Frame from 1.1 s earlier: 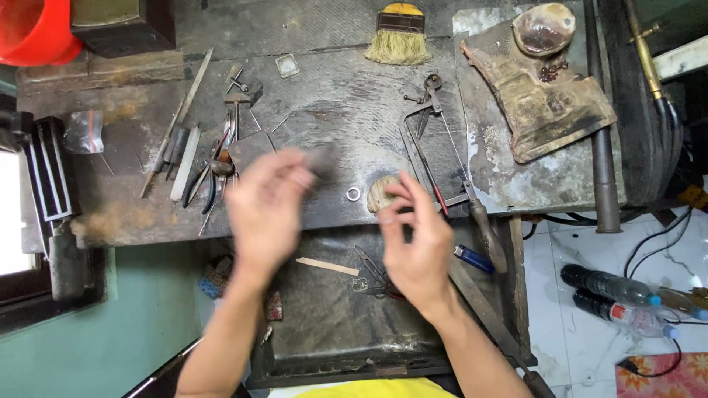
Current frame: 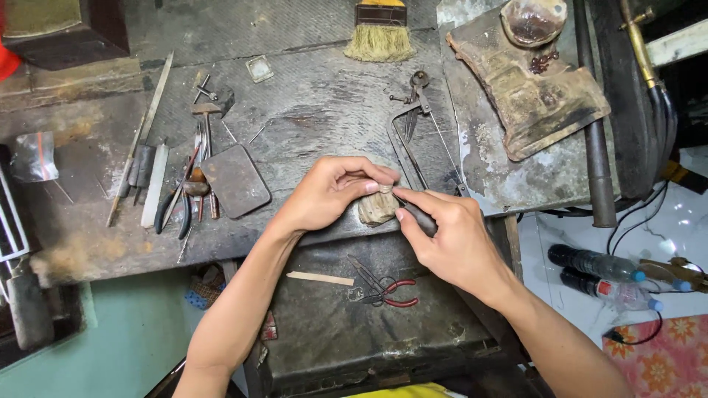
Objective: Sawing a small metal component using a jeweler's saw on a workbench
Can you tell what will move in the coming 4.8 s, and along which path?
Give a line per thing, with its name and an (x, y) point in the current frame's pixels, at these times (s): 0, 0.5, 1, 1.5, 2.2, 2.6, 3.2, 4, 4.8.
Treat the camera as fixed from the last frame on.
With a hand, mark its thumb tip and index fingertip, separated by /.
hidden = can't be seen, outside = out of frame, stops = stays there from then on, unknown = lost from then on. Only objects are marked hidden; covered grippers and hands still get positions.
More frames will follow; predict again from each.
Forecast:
right hand: (404, 211)/(390, 195) (402, 205)/(392, 197) (404, 203)/(392, 196) (405, 203)/(389, 196) (405, 203)/(388, 196) (403, 201)/(404, 208) (399, 198)/(393, 202) (400, 195)/(393, 200) (414, 216)/(409, 210)

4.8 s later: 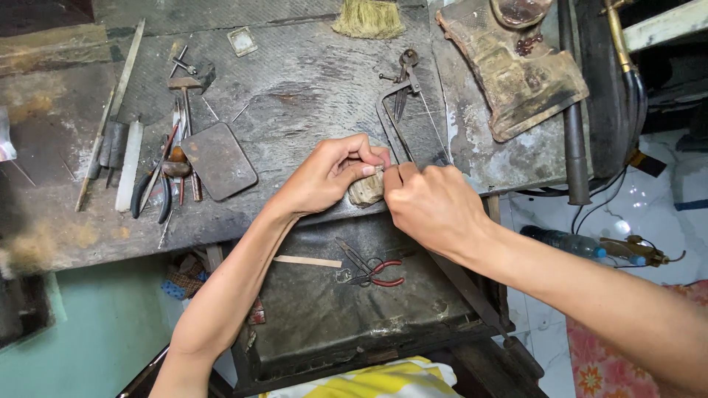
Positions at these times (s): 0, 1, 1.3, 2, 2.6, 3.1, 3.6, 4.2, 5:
dark-handled engraving tool: hidden (406, 177) hidden hidden hidden hidden hidden hidden (347, 70)
left hand: (375, 169)/(379, 166) (375, 169)/(378, 166) (376, 169)/(379, 165) (375, 170)/(377, 166) (377, 170)/(379, 165) (377, 170)/(379, 165) (378, 167)/(376, 164) (370, 164)/(368, 167) (370, 169)/(364, 143)
right hand: (405, 193)/(399, 188) (393, 171)/(404, 189) (401, 182)/(403, 183) (401, 184)/(400, 185) (404, 185)/(399, 183) (391, 176)/(404, 189) (400, 186)/(395, 181) (321, 69)/(320, 61) (471, 193)/(469, 169)

